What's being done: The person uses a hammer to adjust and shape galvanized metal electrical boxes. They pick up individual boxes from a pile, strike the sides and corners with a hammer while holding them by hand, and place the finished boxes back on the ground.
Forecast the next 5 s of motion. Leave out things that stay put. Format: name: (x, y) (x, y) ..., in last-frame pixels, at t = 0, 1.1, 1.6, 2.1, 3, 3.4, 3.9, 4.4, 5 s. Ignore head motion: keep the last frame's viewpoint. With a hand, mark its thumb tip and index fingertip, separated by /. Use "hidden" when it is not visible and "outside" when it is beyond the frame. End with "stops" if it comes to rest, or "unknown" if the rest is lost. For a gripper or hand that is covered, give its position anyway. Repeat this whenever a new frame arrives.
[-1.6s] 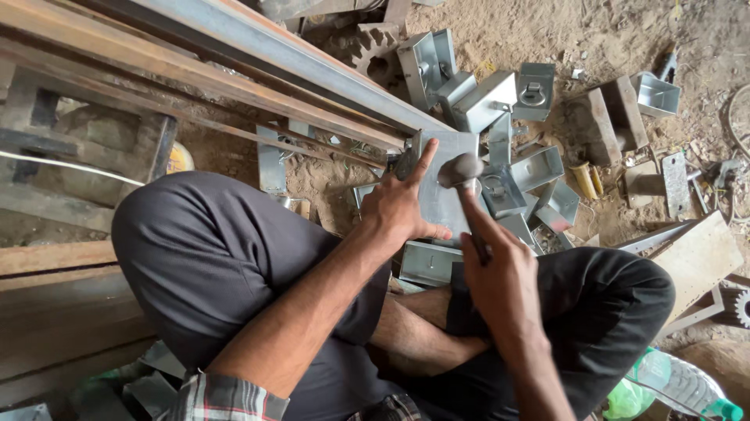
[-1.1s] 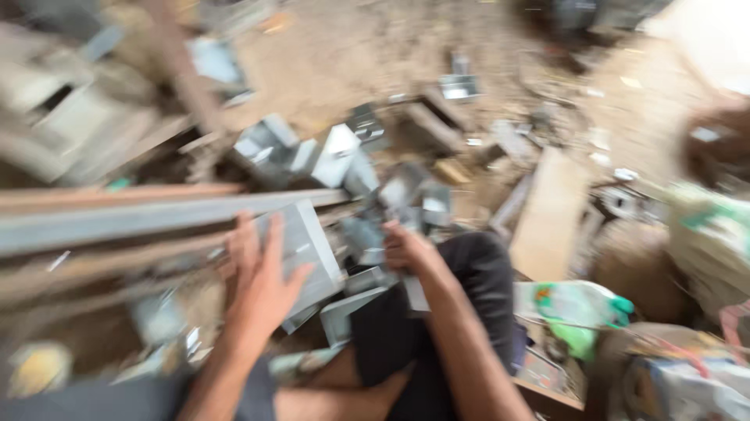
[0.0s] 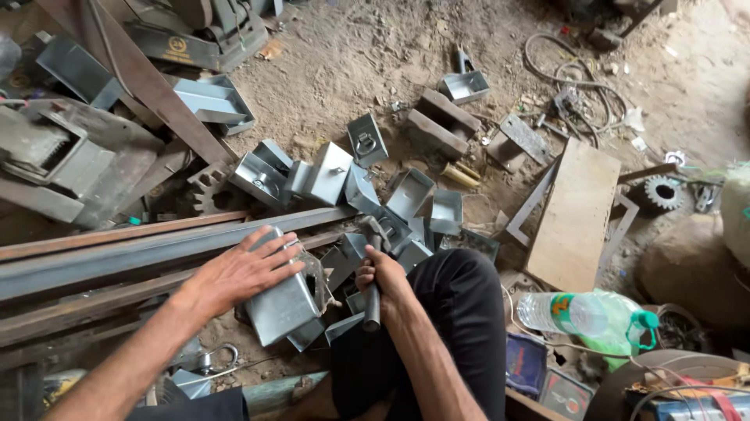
steel hammer: (374, 263) (292, 270) (300, 261) (300, 280) (318, 289) (309, 285) (320, 253) (394, 256) (367, 270)
galvanized metal box: (277, 288) (286, 267) (287, 261) (291, 261) (288, 264) (289, 262) (287, 262) (229, 254) (268, 282)
left hand: (247, 268)/(303, 255) (302, 303)/(240, 256) (295, 308)/(241, 258) (298, 310)/(242, 253) (297, 312)/(240, 256) (298, 305)/(238, 255) (303, 305)/(236, 251) (247, 295)/(186, 229) (244, 306)/(290, 257)
right hand: (369, 246)/(369, 258) (297, 291)/(293, 238) (303, 294)/(297, 244) (298, 304)/(298, 252) (313, 313)/(315, 258) (307, 306)/(306, 255) (313, 272)/(320, 223) (387, 242)/(390, 250) (358, 250)/(363, 257)

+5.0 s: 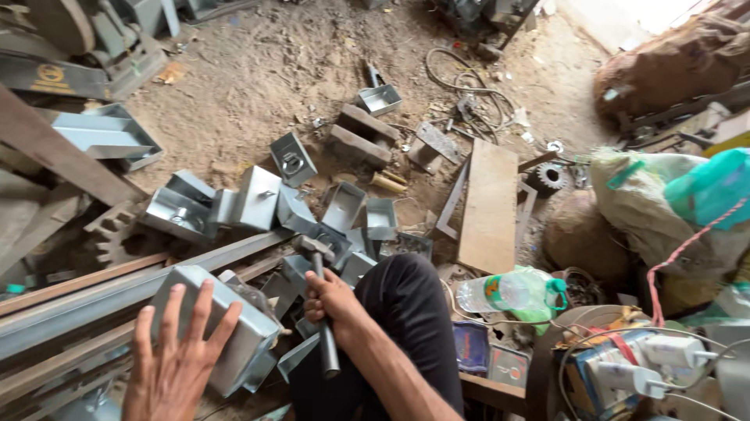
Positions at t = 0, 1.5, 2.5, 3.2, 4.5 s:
steel hammer: (320, 292) (330, 251) (315, 301) (312, 299) (272, 300)
galvanized metal box: (216, 327) (202, 323) (199, 324) (194, 323) (209, 317)
left hand: (191, 360)/(237, 296) (246, 334)/(128, 314) (241, 347)/(141, 295) (239, 349)/(143, 291) (248, 363)/(171, 297)
right hand: (307, 273)/(314, 280) (310, 267)/(308, 242) (306, 279)/(297, 284) (303, 278)/(293, 282) (267, 313)/(268, 276)

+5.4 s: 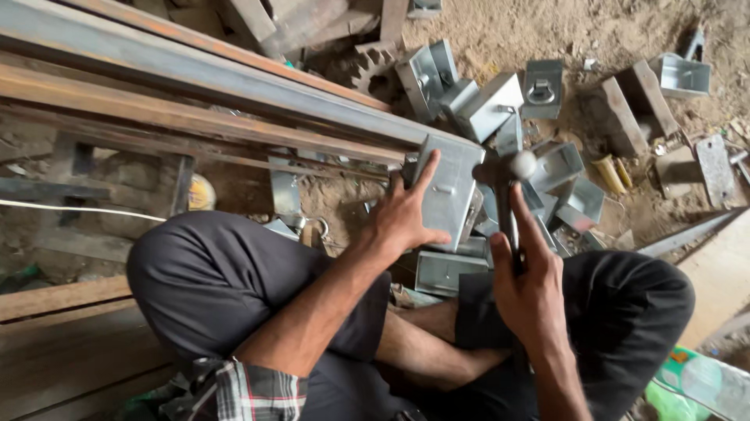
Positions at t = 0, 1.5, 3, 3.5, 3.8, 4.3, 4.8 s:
steel hammer: (507, 220) (488, 204) (520, 246) (528, 231) (541, 229) (492, 232) (503, 249)
galvanized metal box: (445, 191) (442, 189) (432, 203) (452, 198) (462, 195) (460, 196) (468, 191)
left hand: (449, 246)/(432, 149) (445, 241)/(427, 143) (422, 204)/(465, 194) (456, 241)/(434, 163) (465, 243)/(429, 159) stops
right hand: (497, 236)/(518, 188) (469, 225)/(483, 176) (531, 225)/(516, 220) (525, 221)/(518, 217) (527, 239)/(559, 191) (497, 241)/(521, 190) (503, 261)/(526, 214)

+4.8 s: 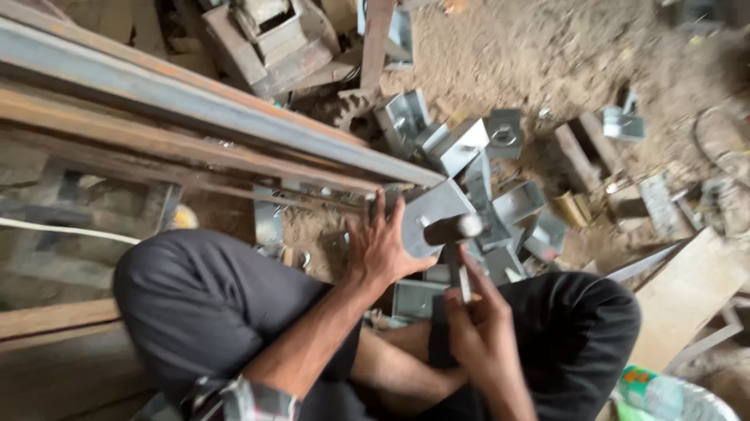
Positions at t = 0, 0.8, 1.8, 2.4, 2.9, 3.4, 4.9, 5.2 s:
steel hammer: (458, 271) (477, 284) (477, 280) (479, 331) (483, 269) (453, 278) (435, 269) (435, 269)
galvanized metal box: (429, 219) (413, 211) (398, 219) (397, 226) (395, 222) (412, 229) (384, 222) (377, 220)
left hand: (429, 267)/(395, 193) (364, 175)/(450, 185) (415, 217)/(399, 204) (415, 237)/(403, 210) (408, 236)/(400, 211) (434, 236)/(416, 229) (399, 234)/(378, 206) (392, 231)/(367, 209)
right hand: (458, 282)/(477, 237) (483, 279)/(470, 270) (496, 276)/(495, 261) (517, 318)/(543, 297) (493, 274)/(490, 281) (461, 297)/(474, 258) (448, 301)/(466, 259) (448, 296)/(464, 258)

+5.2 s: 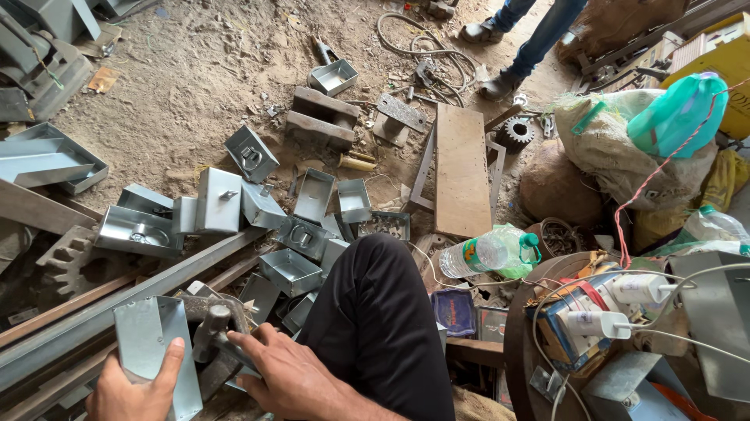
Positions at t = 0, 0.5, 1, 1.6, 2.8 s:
steel hammer: (238, 350) (251, 361) (251, 361) (232, 343) (225, 345)
right hand: (240, 388)/(232, 335) (295, 253)/(312, 208) (231, 332)/(249, 249) (235, 374)/(229, 295) (220, 379)/(217, 301)

